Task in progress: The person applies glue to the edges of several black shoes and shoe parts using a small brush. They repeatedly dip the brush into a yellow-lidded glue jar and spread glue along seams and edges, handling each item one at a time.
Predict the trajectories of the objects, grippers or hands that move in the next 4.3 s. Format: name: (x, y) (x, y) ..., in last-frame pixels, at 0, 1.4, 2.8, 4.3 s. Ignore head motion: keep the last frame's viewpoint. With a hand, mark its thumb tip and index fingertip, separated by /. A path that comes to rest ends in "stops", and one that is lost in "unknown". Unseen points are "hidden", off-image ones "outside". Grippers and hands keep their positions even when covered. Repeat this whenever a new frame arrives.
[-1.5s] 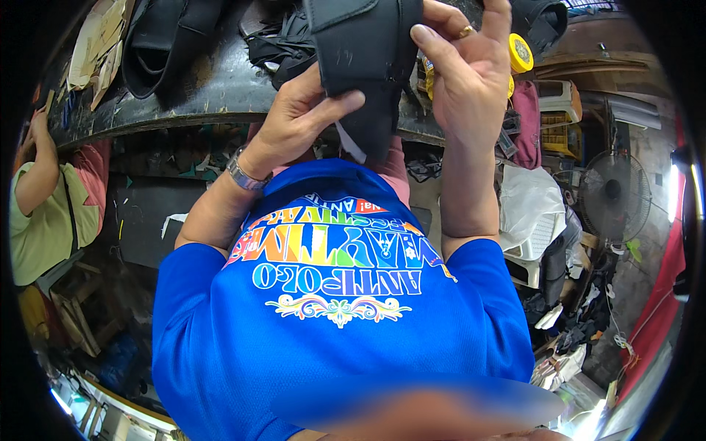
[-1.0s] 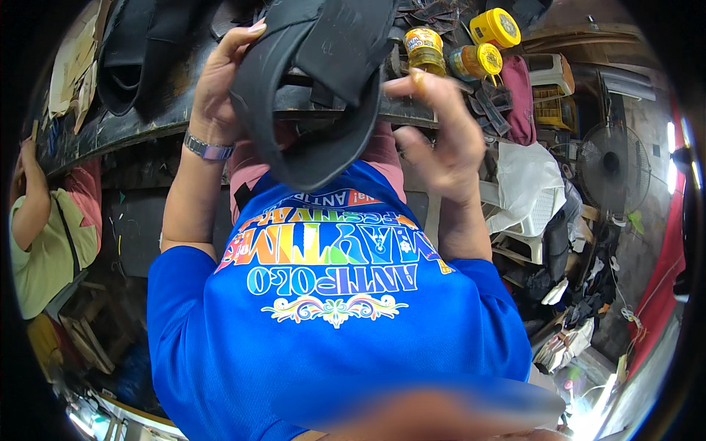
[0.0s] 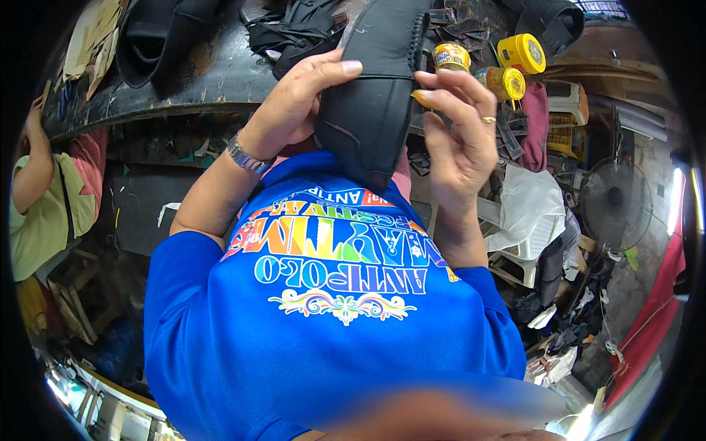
left hand: (351, 60)/(375, 58) (353, 76)/(374, 68) (350, 75)/(375, 67) (357, 76)/(378, 74)
right hand: (430, 114)/(424, 95) (416, 101)/(408, 76) (407, 105)/(394, 82) (425, 112)/(409, 90)

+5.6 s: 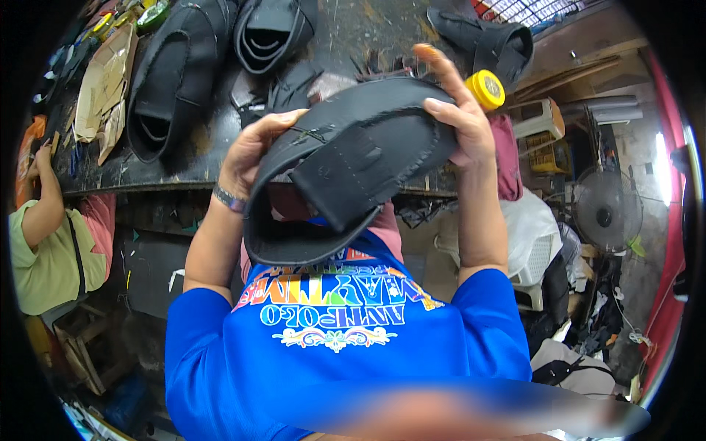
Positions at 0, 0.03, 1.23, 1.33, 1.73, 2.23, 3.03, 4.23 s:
black leather shoe upper: (351, 160) (354, 154) (384, 9) (384, 9) (384, 9) hidden hidden hidden
black leather shoe upper: (274, 26) (274, 26) (274, 26) (274, 26) (265, 43) (253, 77) (336, 159) (351, 162)
left hand: (277, 114)/(312, 109) (273, 112)/(309, 102) (308, 142)/(309, 134) (309, 142)/(309, 133) (329, 181)/(332, 160) (263, 92)/(254, 64) (307, 108)/(323, 112) (335, 144)/(354, 140)
right hand: (424, 100)/(417, 49) (439, 92)/(439, 38) (274, 61)/(230, 51) (273, 57)/(229, 49) (284, 25)/(246, 1) unknown

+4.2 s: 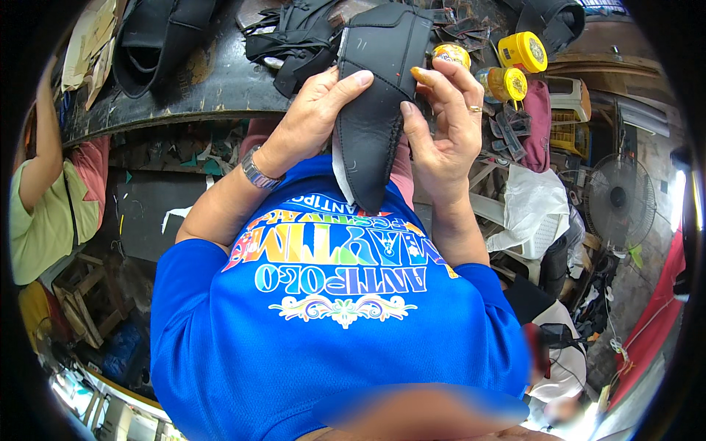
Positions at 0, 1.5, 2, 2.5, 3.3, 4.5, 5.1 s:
black leather shoe upper: (375, 97) (376, 99) (374, 101) (374, 100) (318, 84) (374, 106) (371, 107)
left hand: (362, 73)/(383, 73) (366, 77)/(384, 77) (366, 71)/(385, 78) (367, 69)/(386, 78) (257, 38)/(302, 31) (356, 75)/(379, 71) (358, 75)/(379, 76)
right hand: (403, 108)/(417, 72) (409, 110)/(395, 86) (409, 115)/(393, 91) (424, 103)/(404, 91) (372, 136)/(337, 126) (432, 122)/(418, 92) (419, 113)/(399, 82)

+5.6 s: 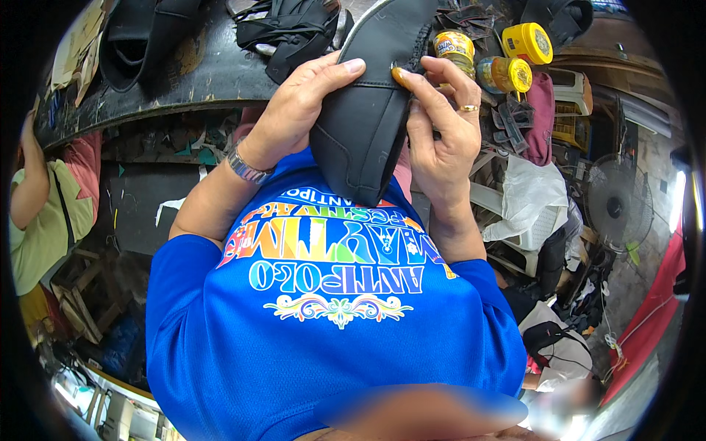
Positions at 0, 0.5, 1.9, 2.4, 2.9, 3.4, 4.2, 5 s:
black leather shoe upper: (370, 95) (370, 97) (407, 38) hidden outside outside outside hidden
black leather shoe upper: hidden hidden outside outside outside outside outside (358, 47)
left hand: (356, 61)/(379, 62) (359, 64)/(382, 64) outside (326, 53)/(332, 44) (325, 50)/(332, 41) (323, 69)/(330, 59) outside (310, 21)/(340, 22)
right hand: (419, 104)/(401, 73) (416, 108)/(393, 87) (497, 23)/outside outside outside outside (305, 18)/outside (431, 106)/(448, 81)

